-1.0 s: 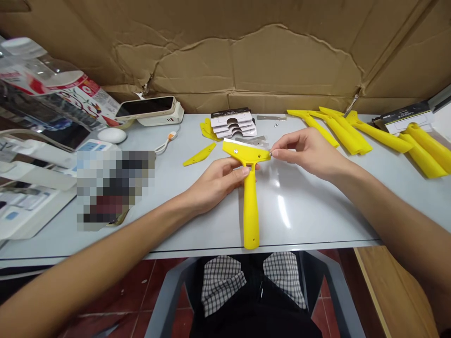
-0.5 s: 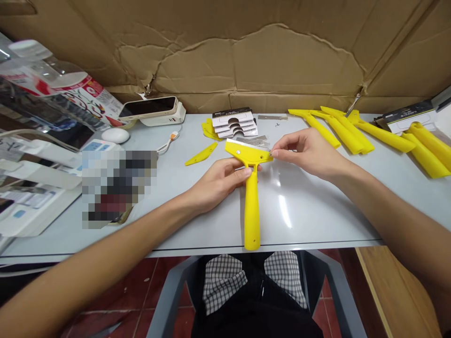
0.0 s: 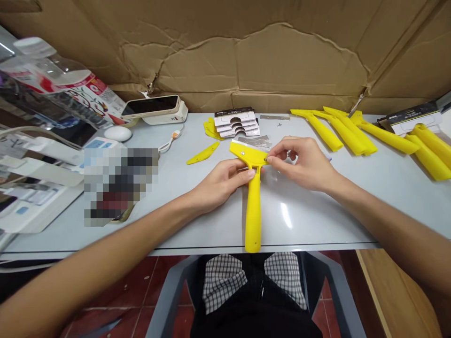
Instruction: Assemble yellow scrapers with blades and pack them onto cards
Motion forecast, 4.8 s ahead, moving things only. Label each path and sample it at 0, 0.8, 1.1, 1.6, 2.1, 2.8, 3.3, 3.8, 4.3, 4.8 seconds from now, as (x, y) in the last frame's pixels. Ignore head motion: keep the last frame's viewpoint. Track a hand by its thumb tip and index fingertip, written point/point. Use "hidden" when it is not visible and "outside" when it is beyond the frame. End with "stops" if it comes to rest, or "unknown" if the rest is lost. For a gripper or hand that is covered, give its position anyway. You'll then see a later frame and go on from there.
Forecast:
yellow scraper with blade: (254, 191) (254, 191) (254, 191) (247, 181) (238, 177) (237, 173) (236, 180) (244, 185) (236, 176) (238, 180)
left hand: (264, 172)/(269, 172) (266, 172)/(268, 175) (265, 172)/(265, 176) (253, 161)/(255, 160) (250, 164)/(236, 136) (247, 172)/(260, 156) (254, 172)/(262, 151) (256, 170)/(262, 155) (248, 159)/(249, 146) (251, 162)/(250, 149)
right hand: (269, 159)/(267, 164) (274, 160)/(269, 162) (280, 158)/(269, 158) (272, 156)/(270, 150) (266, 160)/(267, 150) (263, 158)/(269, 148) (261, 148)/(269, 146) (293, 117)/(303, 124) (294, 155)/(291, 157) unknown

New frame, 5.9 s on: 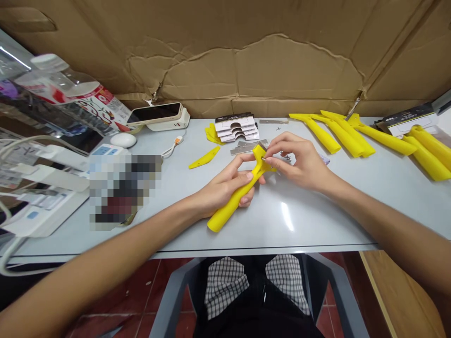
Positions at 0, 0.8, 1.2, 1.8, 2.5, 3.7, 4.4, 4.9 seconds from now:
small clear-handled screwdriver: (325, 161) (325, 161) (325, 161) (305, 148) (287, 155) (285, 151) (283, 150) (282, 155)
right hand: (266, 160)/(264, 162) (263, 163)/(270, 161) (295, 156)/(298, 150) (306, 155)/(304, 149) (292, 160)/(279, 158) (291, 154)/(279, 153) (294, 150)/(278, 154) (285, 157)/(275, 161)

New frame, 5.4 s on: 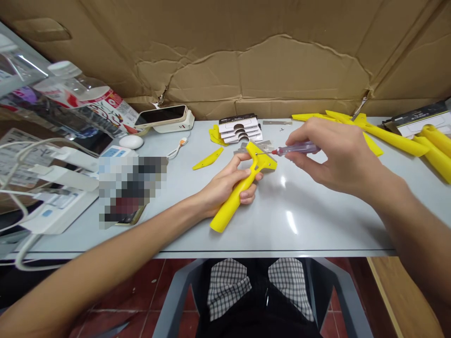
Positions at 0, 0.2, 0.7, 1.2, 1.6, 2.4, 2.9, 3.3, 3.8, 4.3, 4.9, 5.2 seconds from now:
right hand: (292, 152)/(285, 154) (290, 152)/(290, 154) (298, 148)/(291, 150) (294, 152)/(283, 143) (292, 150)/(293, 146) (296, 156)/(289, 144) (291, 153)/(295, 149) (295, 146)/(297, 147) (292, 150)/(293, 150) (296, 154)/(289, 147) (294, 151)/(291, 148) (294, 157)/(284, 146)

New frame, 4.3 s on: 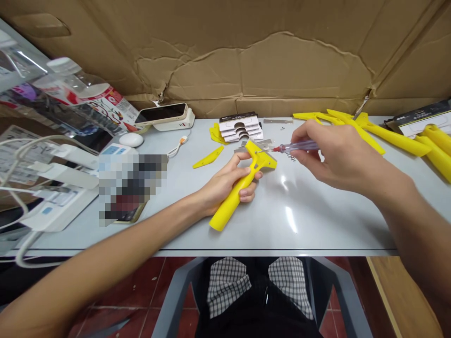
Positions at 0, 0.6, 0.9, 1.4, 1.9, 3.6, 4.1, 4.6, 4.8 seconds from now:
small clear-handled screwdriver: (288, 147) (289, 148) (289, 149) (289, 148) (292, 150) hidden hidden (307, 146) (307, 146)
left hand: (254, 170)/(250, 159) (255, 171)/(252, 159) (256, 171)/(252, 159) (255, 171)/(253, 160) (256, 172)/(252, 160) (255, 171)/(254, 159) (257, 166)/(259, 166) (254, 162)/(256, 155) (255, 163)/(256, 154)
right hand: (297, 153)/(290, 146) (295, 150)/(292, 147) (295, 156)/(285, 145) (291, 148)/(293, 150) (292, 144)/(299, 151) unknown

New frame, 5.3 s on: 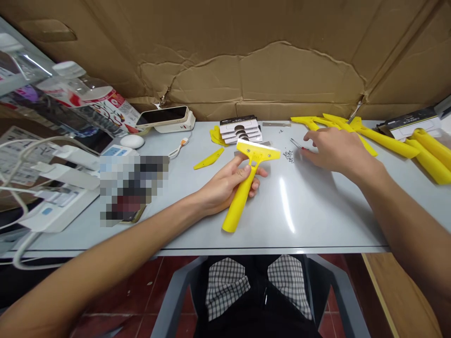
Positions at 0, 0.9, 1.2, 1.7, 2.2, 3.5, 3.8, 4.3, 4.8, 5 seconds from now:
yellow scraper with blade: (245, 185) (257, 176) (258, 189) (255, 182) (263, 180) (275, 169) (276, 168) (280, 161) (282, 159) (289, 152)
black and white packaging card: (238, 122) (238, 122) (238, 122) (238, 122) (238, 122) (238, 122) (238, 122) (238, 123) (234, 111) (246, 124)
left hand: (257, 165)/(257, 157) (258, 175)/(267, 173) (266, 195)/(266, 184) (263, 177)/(268, 180) (262, 180)/(268, 182) (237, 156)/(226, 180) (234, 132)/(236, 151) (234, 128)/(224, 124) (228, 119)/(223, 118) (232, 119)/(226, 123)
right hand: (302, 152)/(306, 144) (279, 148)/(282, 143) (275, 153)/(273, 153) (272, 154)/(275, 152) (271, 156)/(274, 152) (273, 155)/(274, 155) (274, 153)/(277, 154) (280, 146)/(285, 147) (284, 143)/(286, 143) (289, 133)/(296, 135)

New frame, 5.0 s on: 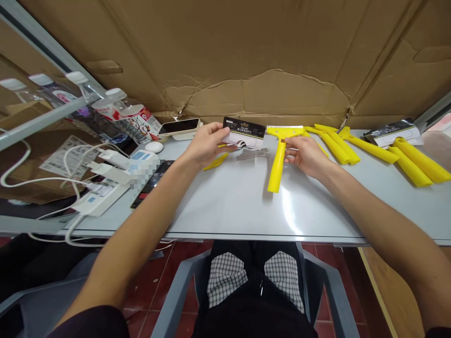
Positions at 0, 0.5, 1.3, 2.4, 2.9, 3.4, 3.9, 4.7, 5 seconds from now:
yellow scraper with blade: (279, 156) (290, 142) (287, 136) (262, 180) (258, 185) (260, 185) (265, 190) stops
black and white packaging card: (244, 133) (259, 162) (266, 165) (262, 163) (256, 158) (249, 149) (255, 159) stops
left hand: (234, 129)/(229, 133) (252, 165)/(254, 159) (256, 168)/(259, 164) (256, 171)/(247, 150) (252, 163)/(245, 151) (245, 157)/(237, 144) (251, 166)/(252, 160) (257, 172)/(261, 165) (252, 171)/(256, 156)
right hand: (279, 141)/(285, 142) (297, 128)/(296, 128) (291, 128)/(294, 130) (267, 146)/(273, 147) (265, 147)/(270, 157) (250, 185)/(254, 180) (262, 187)/(261, 171) (271, 173)/(266, 170) (268, 171)/(264, 166)

